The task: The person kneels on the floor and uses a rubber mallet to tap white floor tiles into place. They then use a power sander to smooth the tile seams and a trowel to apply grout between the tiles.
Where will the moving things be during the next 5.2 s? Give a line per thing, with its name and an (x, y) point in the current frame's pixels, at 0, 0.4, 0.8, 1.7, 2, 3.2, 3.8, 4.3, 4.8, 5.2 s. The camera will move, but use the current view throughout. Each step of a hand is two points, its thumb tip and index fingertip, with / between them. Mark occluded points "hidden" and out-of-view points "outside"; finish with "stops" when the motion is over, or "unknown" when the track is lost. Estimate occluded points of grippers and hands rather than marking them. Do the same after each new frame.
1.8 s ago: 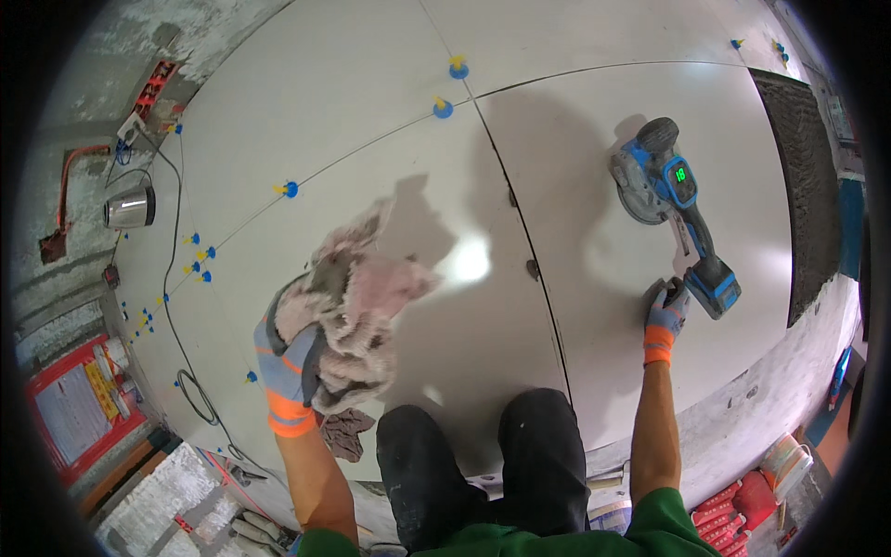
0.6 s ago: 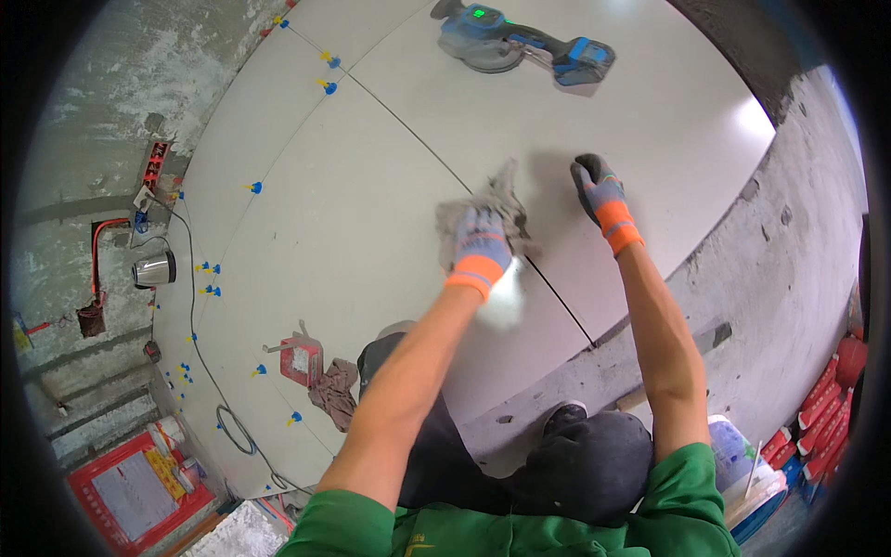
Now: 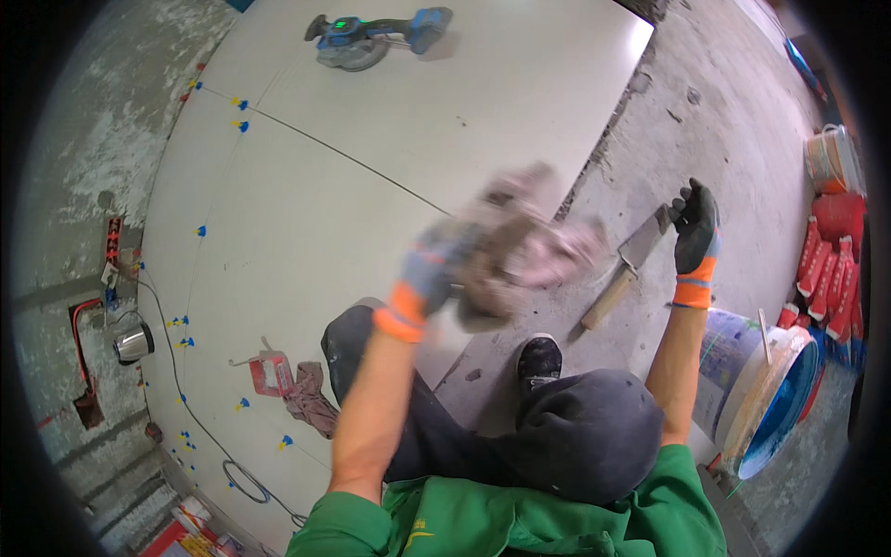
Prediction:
stained pale pink rag: (518, 248) (290, 251) (284, 258) stops
left hand: (465, 255)/(470, 234) (290, 262)/(264, 252) (463, 189)/(438, 153) (319, 107)/(290, 105) (305, 102)/(276, 101) (323, 117)/(299, 117) (319, 120)/(292, 119) (320, 112)/(296, 117) (318, 400)/(297, 410) (371, 386)/(357, 395)
right hand: (700, 194)/(686, 182) (655, 275)/(652, 270) (654, 279)/(656, 273) (507, 162)/(504, 154) (386, 127)/(379, 118) (287, 97)/(302, 87) outside (691, 109)/(698, 126) (609, 174)/(625, 192) (532, 237)/(551, 250)

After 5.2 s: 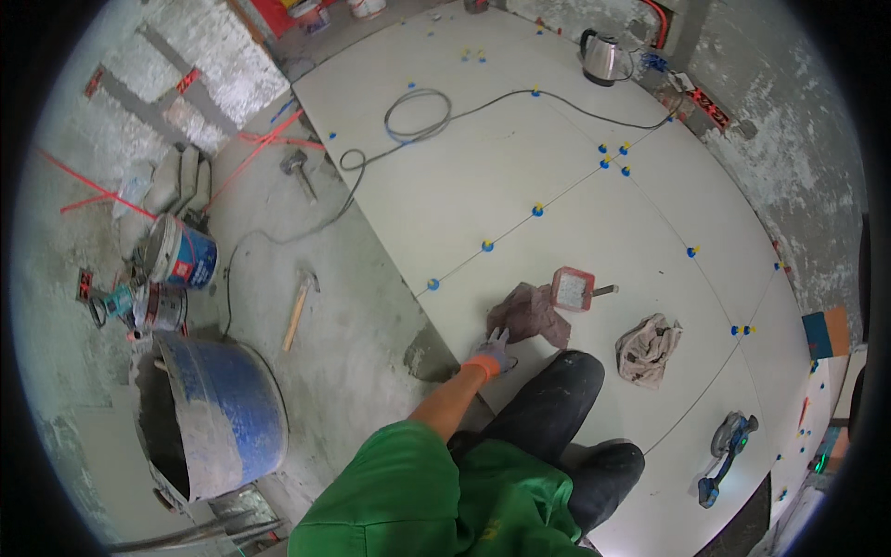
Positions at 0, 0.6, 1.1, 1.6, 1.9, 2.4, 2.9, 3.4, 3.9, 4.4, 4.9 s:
black rubber mallet: (299, 171) (299, 171) (299, 171) (299, 171) (298, 178) (293, 181) (292, 208) (492, 175) (652, 541) (692, 476) (681, 525)
left hand: (515, 360)/(503, 330) (397, 425)/(387, 416) (355, 376)/(348, 368) (326, 207)/(312, 200) (314, 212)/(306, 209) (308, 208)/(302, 203) (286, 220)/(290, 218) (421, 249)/(440, 243) (628, 475)/(649, 459) (648, 445)/(666, 429) (642, 446)/(661, 428)
right hand: (571, 509)/(556, 515) (662, 433)/(675, 432) (536, 332)/(575, 318) (570, 351)/(578, 346) (562, 357)/(570, 352) (576, 359)/(589, 354) (659, 447)/(663, 444) (633, 432)/(629, 418) (635, 528)/(632, 526) (667, 474)/(662, 473) (649, 530)/(643, 533)

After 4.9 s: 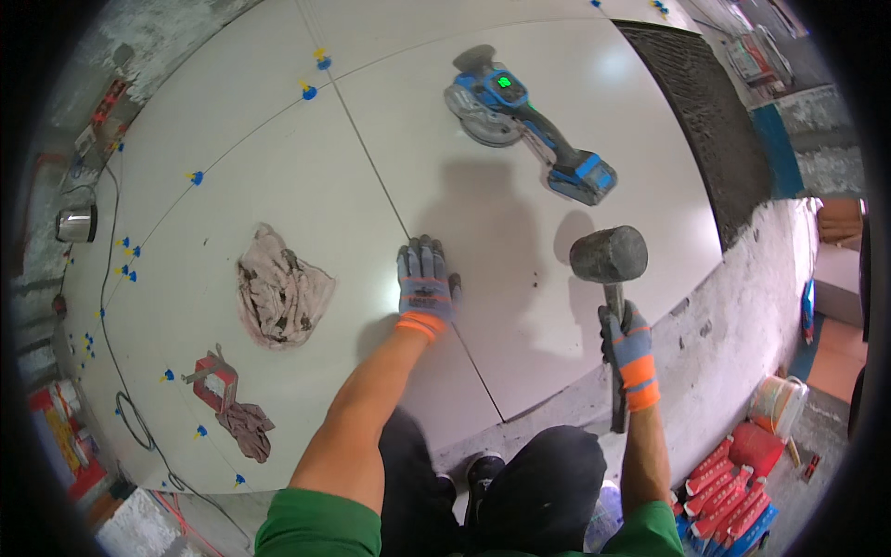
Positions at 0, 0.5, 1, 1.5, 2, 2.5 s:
black rubber mallet: (613, 292) (621, 213) (507, 80) (521, 170) (515, 183) (515, 181)
left hand: (453, 278)/(434, 241) (456, 279)/(434, 243) (451, 288)/(434, 251) (437, 271)/(415, 245) (425, 256)/(381, 265) (421, 259)/(380, 265)
right hand: (603, 307)/(605, 311) (620, 239)/(634, 237) (518, 121)/(526, 130) (513, 190)/(529, 196) (530, 236)/(535, 242) (547, 230)/(554, 237)

